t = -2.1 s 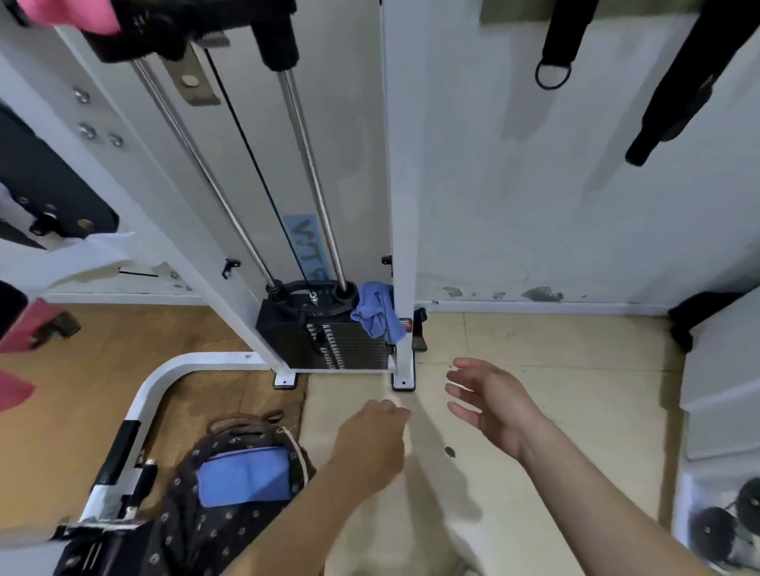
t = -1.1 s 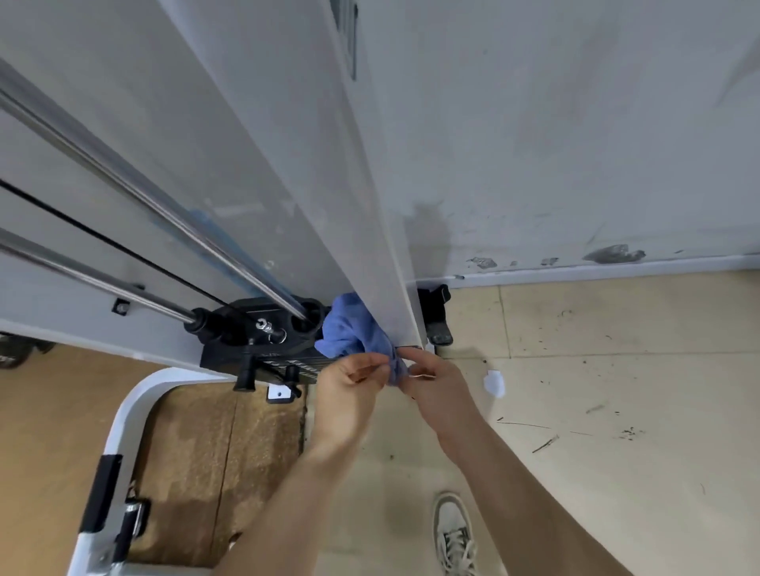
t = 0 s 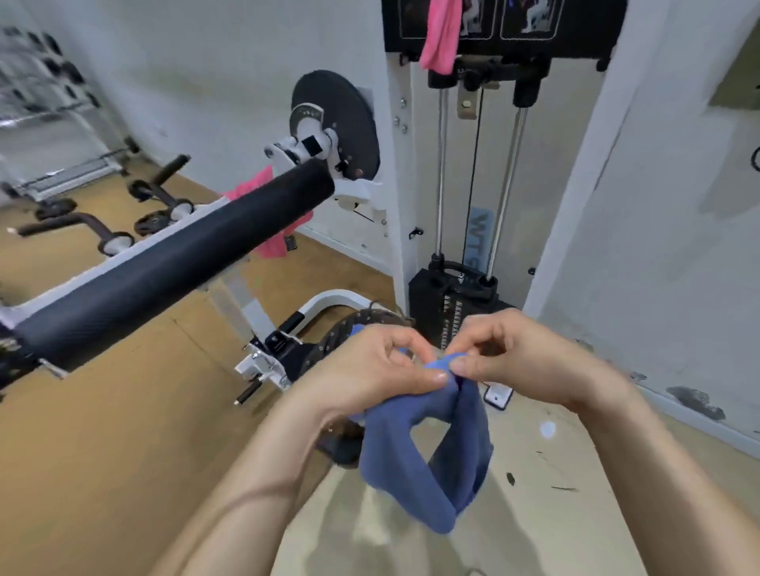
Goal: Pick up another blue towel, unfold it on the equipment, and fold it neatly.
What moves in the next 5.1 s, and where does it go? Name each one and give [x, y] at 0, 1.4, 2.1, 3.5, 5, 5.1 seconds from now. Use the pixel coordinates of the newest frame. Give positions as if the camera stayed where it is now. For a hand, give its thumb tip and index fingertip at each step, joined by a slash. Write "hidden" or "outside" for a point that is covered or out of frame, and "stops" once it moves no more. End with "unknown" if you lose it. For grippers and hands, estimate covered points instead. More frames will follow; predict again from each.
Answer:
blue towel: [433, 410] outside outside [121, 225] [153, 206] [150, 206]
left hand: [447, 376]/[435, 376] outside outside [172, 155]/[177, 160] [90, 277]/[111, 273] [119, 267]/[128, 267]
right hand: [448, 367]/[445, 369] outside outside [117, 241]/[105, 249] [129, 242]/[121, 257] [126, 237]/[112, 251]

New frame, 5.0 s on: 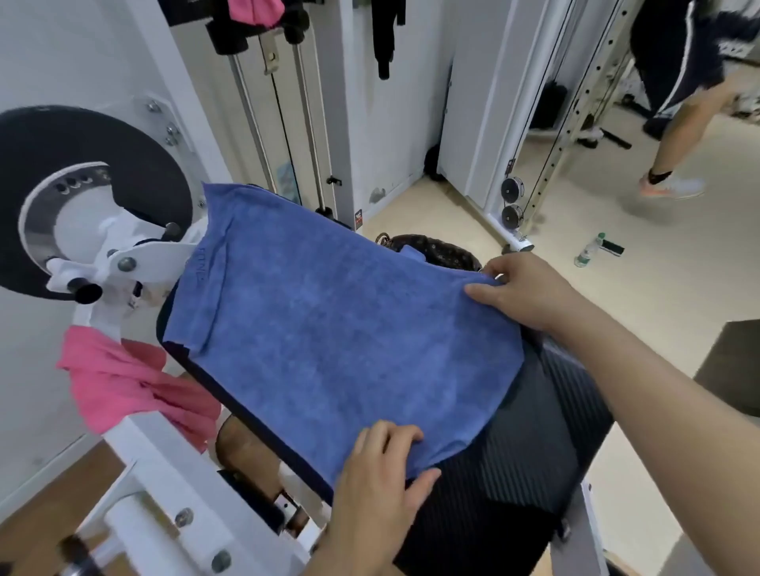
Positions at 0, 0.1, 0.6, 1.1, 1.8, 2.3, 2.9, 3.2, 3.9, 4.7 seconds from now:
blue towel: [344, 327] [349, 325] [368, 346] [399, 393] [354, 375] [282, 323] [268, 304] [290, 302] [367, 344] [383, 382]
left hand: [442, 473]/[425, 442] [411, 435]/[407, 422] [414, 455]/[416, 437] outside/[497, 538] [214, 334]/[232, 317] [186, 323]/[183, 315] [221, 305]/[199, 266] [246, 311]/[199, 253] [360, 406]/[341, 321] [528, 573]/[499, 549]
right hand: [466, 286]/[484, 298] [466, 281]/[486, 299] [492, 285]/[509, 301] [552, 319]/[547, 322] [332, 251]/[325, 256] [245, 195]/[256, 200] [250, 186]/[250, 176] [244, 236]/[257, 191] [393, 341]/[386, 288] [568, 468]/[532, 435]

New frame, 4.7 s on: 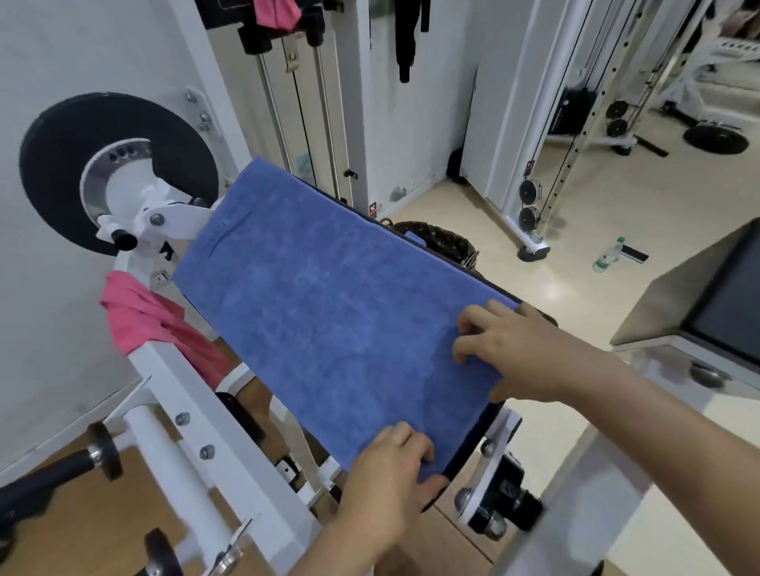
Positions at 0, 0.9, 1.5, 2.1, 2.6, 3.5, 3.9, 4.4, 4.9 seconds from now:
blue towel: [342, 311] [327, 307] [257, 268] [260, 258] [271, 258] [155, 216] [176, 311] [297, 298] [304, 290]
left hand: [448, 476]/[429, 458] [331, 405]/[330, 397] [179, 293]/[182, 291] [167, 269]/[170, 261] [181, 276]/[183, 267] [19, 166]/[4, 156] [88, 152]/[74, 145] [268, 199]/[269, 196] [292, 182]/[293, 174]
right hand: [488, 389]/[460, 360] [462, 270]/[452, 274] [290, 153]/[285, 158] [249, 148]/[251, 152] [260, 160]/[252, 151] [253, 178]/[223, 177] [317, 265]/[285, 261] [383, 256]/[387, 274] [403, 243]/[400, 258]

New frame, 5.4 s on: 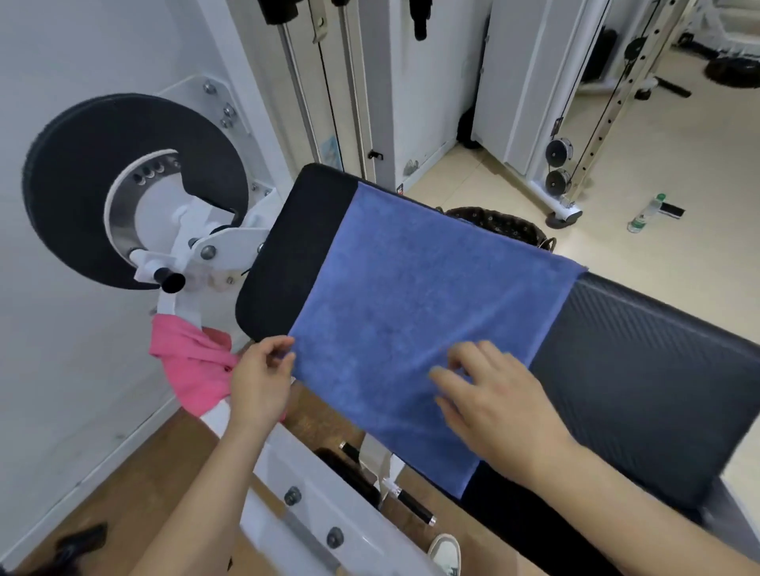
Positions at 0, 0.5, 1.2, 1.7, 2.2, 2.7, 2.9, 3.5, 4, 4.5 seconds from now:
blue towel: [422, 315] [425, 323] [423, 318] [414, 335] [416, 303] [425, 288] [427, 289] [429, 294] [359, 218] [400, 315]
left hand: [290, 355]/[292, 343] [273, 356]/[275, 353] [289, 357]/[284, 355] [264, 382]/[282, 377] [286, 266]/[295, 260] [336, 209]/[337, 206] [340, 208]/[340, 208] [356, 228]/[357, 216] [242, 242]/[244, 227] [365, 452]/[366, 441]
right hand: [455, 397]/[453, 385] [456, 494]/[449, 474] [457, 499]/[443, 484] [472, 467]/[450, 471] [506, 354]/[493, 360] [534, 262]/[531, 269] [529, 260]/[534, 254] [542, 273]/[538, 265] [465, 121]/[451, 127] [493, 245]/[474, 249]

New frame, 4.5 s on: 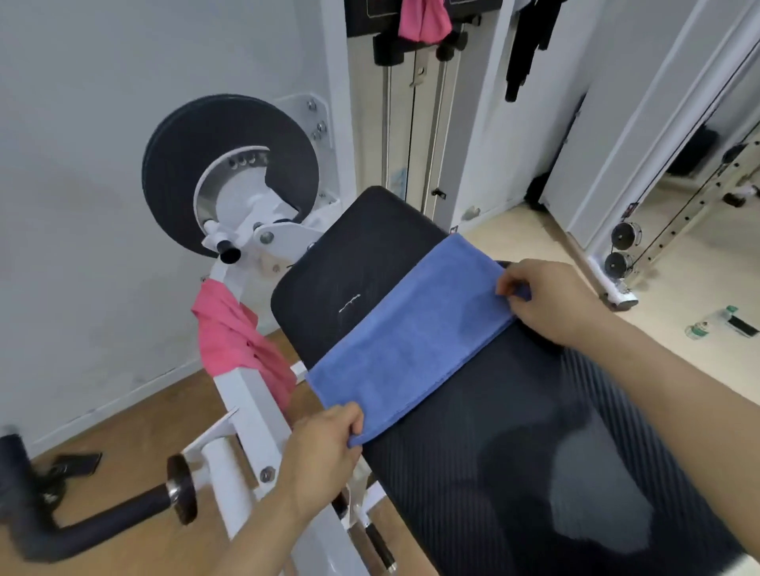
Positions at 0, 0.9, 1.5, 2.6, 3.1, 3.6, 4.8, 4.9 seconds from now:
blue towel: [413, 337] [436, 357] [430, 373] [448, 348] [452, 362] [424, 384] [437, 369] [423, 366]
left hand: [345, 454]/[348, 443] [437, 464]/[422, 381] [340, 386]/[337, 369] [339, 386]/[352, 350] [355, 438]/[373, 417] [364, 409]/[388, 411] [444, 306]/[431, 305] [444, 309]/[432, 305]
right hand: [519, 298]/[499, 297] [405, 365]/[408, 321] [453, 317]/[460, 278] [363, 425]/[372, 391] [374, 407]/[367, 400] [402, 392]/[411, 356] [498, 351]/[499, 323] [453, 357]/[456, 325]

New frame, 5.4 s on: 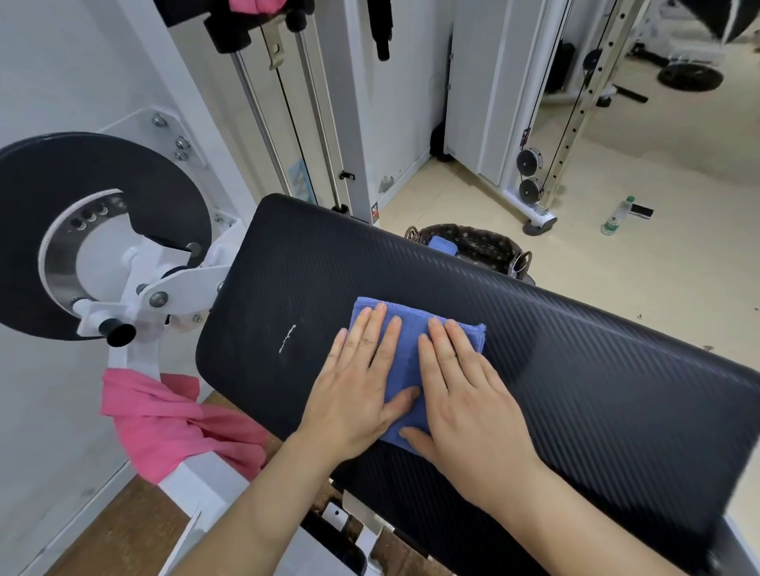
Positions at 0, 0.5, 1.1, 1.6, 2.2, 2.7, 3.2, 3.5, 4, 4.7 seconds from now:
blue towel: [407, 368] [403, 367] [407, 368] [422, 490] [417, 471] [430, 469] [432, 453] [463, 520] outside hidden
left hand: [412, 384]/[390, 319] [373, 418]/[383, 376] [380, 429]/[384, 413] [412, 545]/[396, 533] [382, 458]/[375, 434] [393, 490]/[402, 447] [396, 487]/[400, 444] [434, 529]/[427, 500] outside unknown
right hand: [409, 434]/[433, 347] [414, 455]/[431, 370] [437, 458]/[430, 407] [453, 534]/[456, 520] [461, 478]/[466, 454] [493, 471]/[476, 471] [499, 503]/[471, 457] [507, 518]/[483, 452] outside unknown

